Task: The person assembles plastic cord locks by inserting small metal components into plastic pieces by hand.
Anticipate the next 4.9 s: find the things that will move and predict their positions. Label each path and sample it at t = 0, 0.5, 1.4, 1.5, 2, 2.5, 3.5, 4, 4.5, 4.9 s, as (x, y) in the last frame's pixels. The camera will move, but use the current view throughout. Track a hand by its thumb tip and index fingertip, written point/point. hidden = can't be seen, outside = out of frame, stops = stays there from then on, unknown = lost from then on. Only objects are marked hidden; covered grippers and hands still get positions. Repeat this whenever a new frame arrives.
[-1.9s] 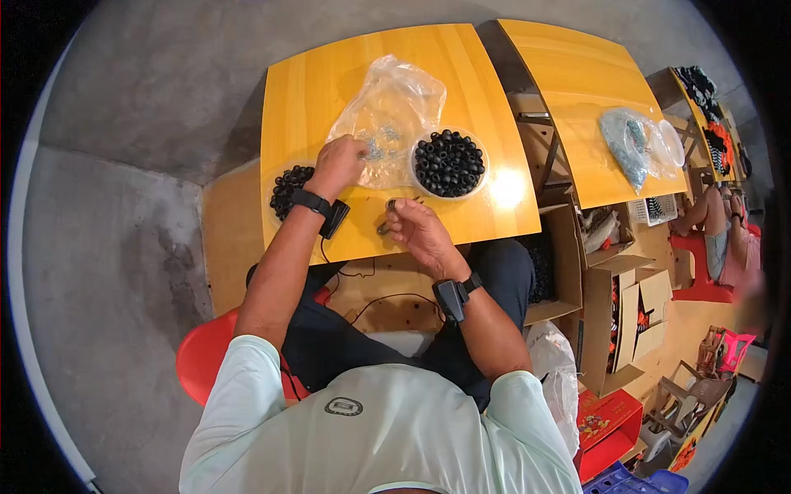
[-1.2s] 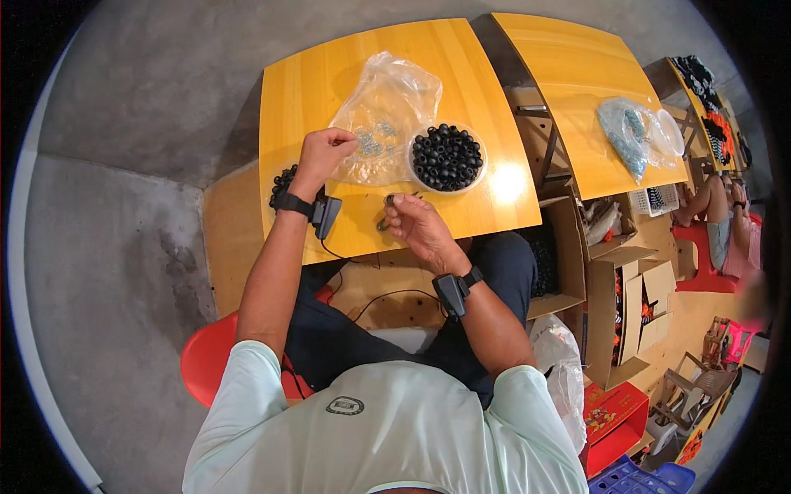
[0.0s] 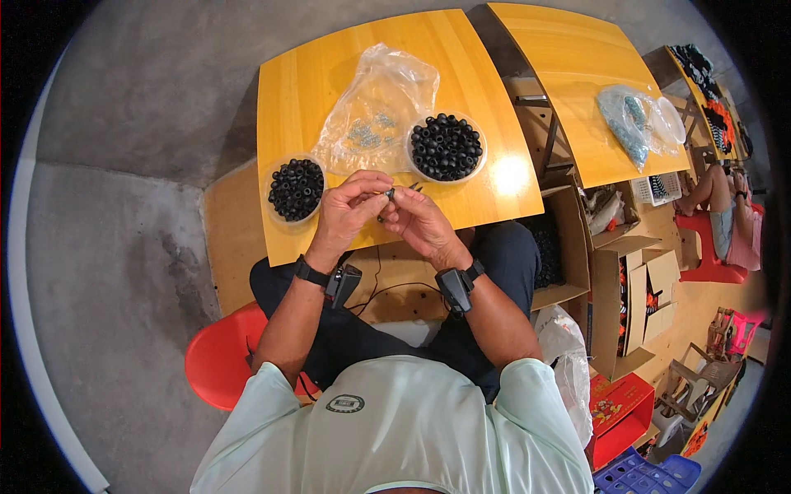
black plastic cord lock body: (391, 194) (393, 195) (386, 202) (383, 204) (384, 203) (389, 207) (398, 199) (404, 203) hidden hidden
small metal spring: (389, 191) (391, 194) (385, 202) (382, 204) (381, 204) (384, 210) (373, 200) (376, 196) (384, 200) (389, 204)
left hand: (383, 200)/(389, 189) (387, 202)/(392, 188) (321, 205)/(315, 192) (355, 211)/(352, 195) (373, 209)/(388, 195) (377, 209)/(391, 204) (369, 203)/(379, 192) (374, 198)/(379, 184) (380, 206)/(387, 187) (380, 207)/(384, 197)
right hand: (398, 190)/(389, 198) (403, 191)/(391, 196) (395, 200)/(383, 204) (392, 200)/(382, 206) (386, 209)/(385, 197) (393, 211)/(390, 201) (398, 202)/(398, 196) (406, 197)/(400, 202) (394, 198)/(389, 212) (396, 200)/(393, 209)

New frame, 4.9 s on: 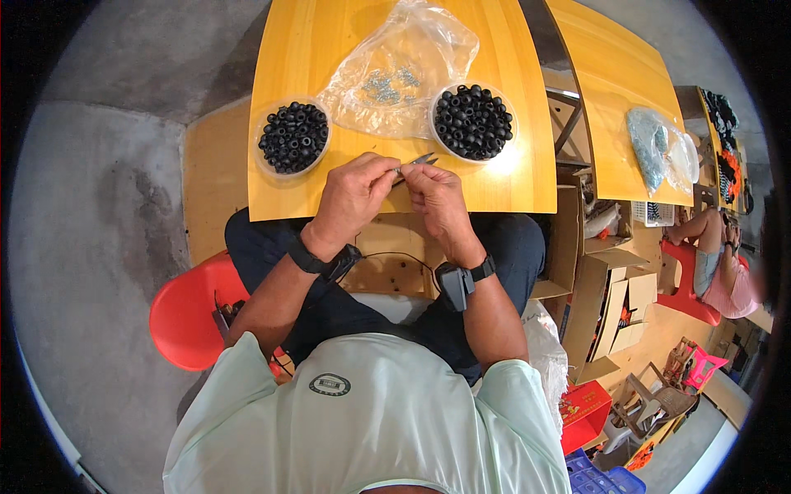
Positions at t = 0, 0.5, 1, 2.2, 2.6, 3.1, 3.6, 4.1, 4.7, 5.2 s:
black plastic cord lock body: hidden hidden (425, 184) (419, 187) (421, 188) (420, 188) hidden hidden hidden (409, 187)
small metal spring: (399, 170) (392, 173) (394, 172) (390, 172) (389, 173) (387, 174) (387, 178) (391, 177) (387, 176) (400, 194)
left hand: (389, 173)/(396, 163) (384, 177)/(388, 172) (384, 172)/(382, 169) (382, 177)/(382, 172) (382, 180)/(383, 176) (386, 181)/(386, 175) (383, 185)/(390, 178) (384, 184)/(391, 177) (381, 181)/(387, 177) (396, 201)/(400, 192)
right hand: (407, 167)/(400, 176) (399, 175)/(392, 178) (393, 180)/(393, 176) (391, 179)/(389, 180) (392, 179)/(391, 180) (394, 178)/(389, 184) (394, 181)/(387, 191) (396, 181)/(387, 195) (392, 178)/(386, 191) (438, 157)/(398, 162)

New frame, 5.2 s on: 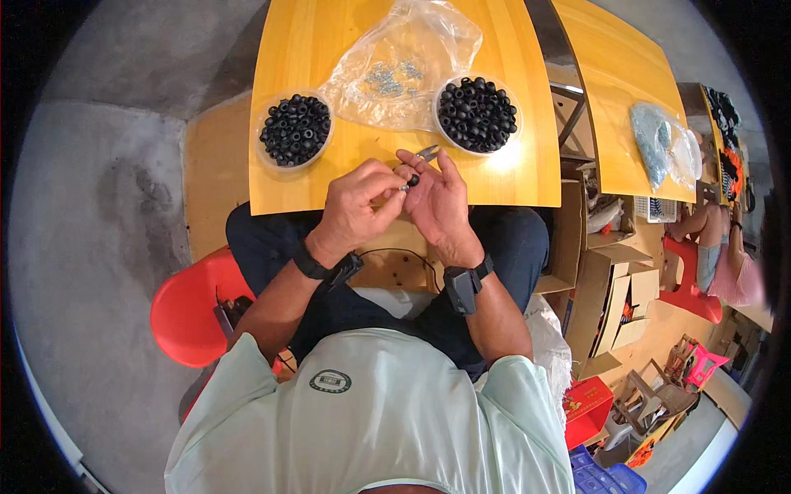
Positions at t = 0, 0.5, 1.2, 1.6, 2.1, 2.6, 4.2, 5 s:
black plastic cord lock body: (413, 180) (406, 178) (402, 174) (397, 171) (394, 178) (402, 177) (397, 182) (397, 183)
small metal spring: (404, 186) (403, 182) (401, 175) (397, 171) (394, 178) (402, 177) (395, 182) (395, 183)
left hand: (400, 193)/(404, 185) (393, 184)/(398, 176) (398, 186)/(404, 167) (389, 178)/(395, 162) (387, 186)/(392, 168) (348, 169)/(344, 161) (292, 137)/(296, 130) (290, 134)/(288, 129)
right hand: (443, 149)/(402, 154) (418, 167)/(390, 160) (411, 172)/(384, 155) (412, 169)/(389, 162) (406, 176)/(386, 176) (414, 175)/(399, 177) (408, 180)/(392, 179) (407, 180)/(393, 183)

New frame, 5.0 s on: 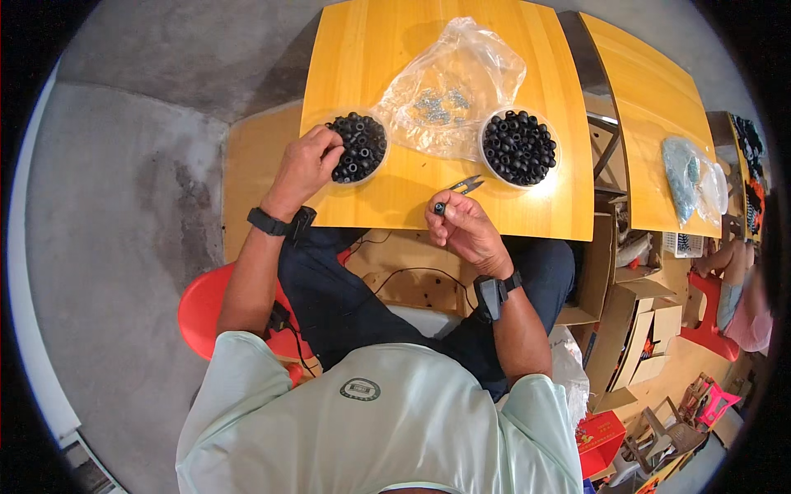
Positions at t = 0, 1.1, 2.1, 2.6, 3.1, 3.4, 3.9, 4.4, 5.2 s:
black plastic cord lock body: (440, 209) hidden (433, 206) (432, 207) (431, 206) (428, 203) (425, 199) (428, 203) (433, 205)
black plastic cord lock plunger: hidden hidden (402, 190) (424, 201) (423, 202) (421, 202) (418, 201) (422, 202) (429, 204)
left hand: (339, 151)/(337, 146) (348, 146)/(347, 141) (395, 192)/(399, 187) (417, 203)/(419, 196) (418, 205)/(418, 198) (420, 208)/(417, 201) (420, 206)/(415, 201) (419, 215)/(419, 206) (434, 216)/(441, 195)

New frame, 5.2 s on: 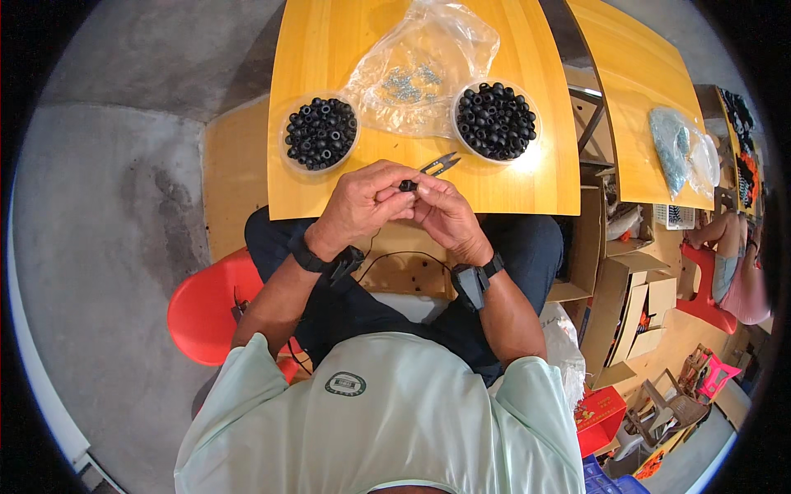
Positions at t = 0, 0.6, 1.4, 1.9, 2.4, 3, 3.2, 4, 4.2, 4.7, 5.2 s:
black plastic cord lock body: (408, 186) (412, 190) (410, 189) (416, 192) (397, 232) (385, 224) (385, 228) (383, 245) (381, 249) (390, 260) (385, 263)
black plastic cord lock plunger: (403, 186) (407, 190) (405, 189) (411, 194) hidden hidden hidden (390, 248) (388, 251) hidden hidden
left hand: (409, 198)/(415, 176) (413, 200)/(424, 179) (411, 197)/(424, 176) (413, 209)/(423, 180) (412, 241)/(413, 218) (403, 220)/(404, 220) (394, 222)/(396, 221) (380, 256)/(385, 236) (378, 260)/(386, 242) (377, 266)/(395, 252) (381, 274)/(386, 264)
right hand: (422, 183)/(395, 181) (424, 189)/(400, 182) (420, 188)/(397, 181) (418, 200)/(404, 189) (397, 245)/(389, 226) (388, 234)/(380, 224) (384, 238)/(376, 229) (403, 247)/(374, 236) (400, 253)/(370, 240) (397, 259)/(372, 246) (392, 262)/(369, 255)

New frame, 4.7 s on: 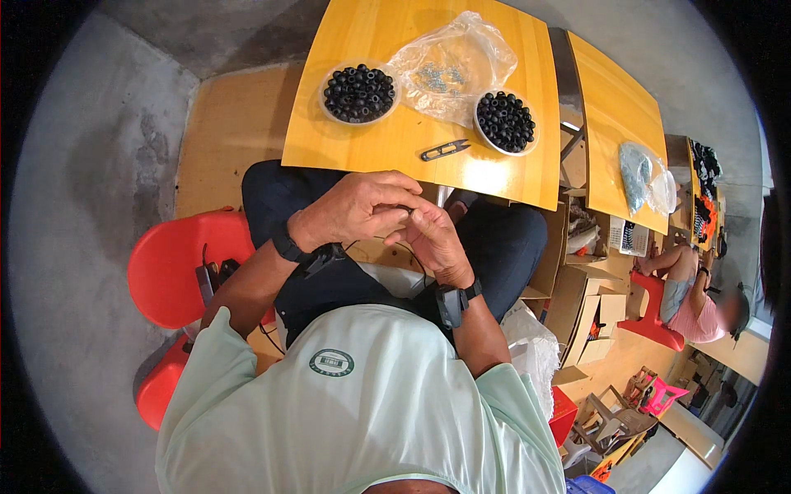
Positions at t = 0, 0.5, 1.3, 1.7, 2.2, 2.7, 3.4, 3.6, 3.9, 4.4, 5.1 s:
black plastic cord lock body: (409, 211) (401, 215) (402, 208) (406, 206) (412, 204) (418, 202) (578, 243) hidden hidden hidden hidden
left hand: (397, 214)/(417, 203) (399, 222)/(403, 216) (400, 205)/(405, 199) (416, 195)/(403, 202) (416, 191)/(404, 200) (380, 154)/(397, 177) (371, 158)/(384, 181) (376, 169)/(384, 184) (376, 165)/(379, 174) (425, 123)/(421, 120) (437, 108)/(435, 104)
right hand: (416, 210)/(390, 199) (408, 214)/(383, 209) (407, 211)/(389, 202) (399, 213)/(390, 208) (400, 211)/(390, 207) (427, 204)/(408, 193) (585, 251)/(580, 237) (582, 263)/(582, 257) (561, 260)/(564, 260) (473, 162)/(463, 163) (452, 156)/(443, 162)

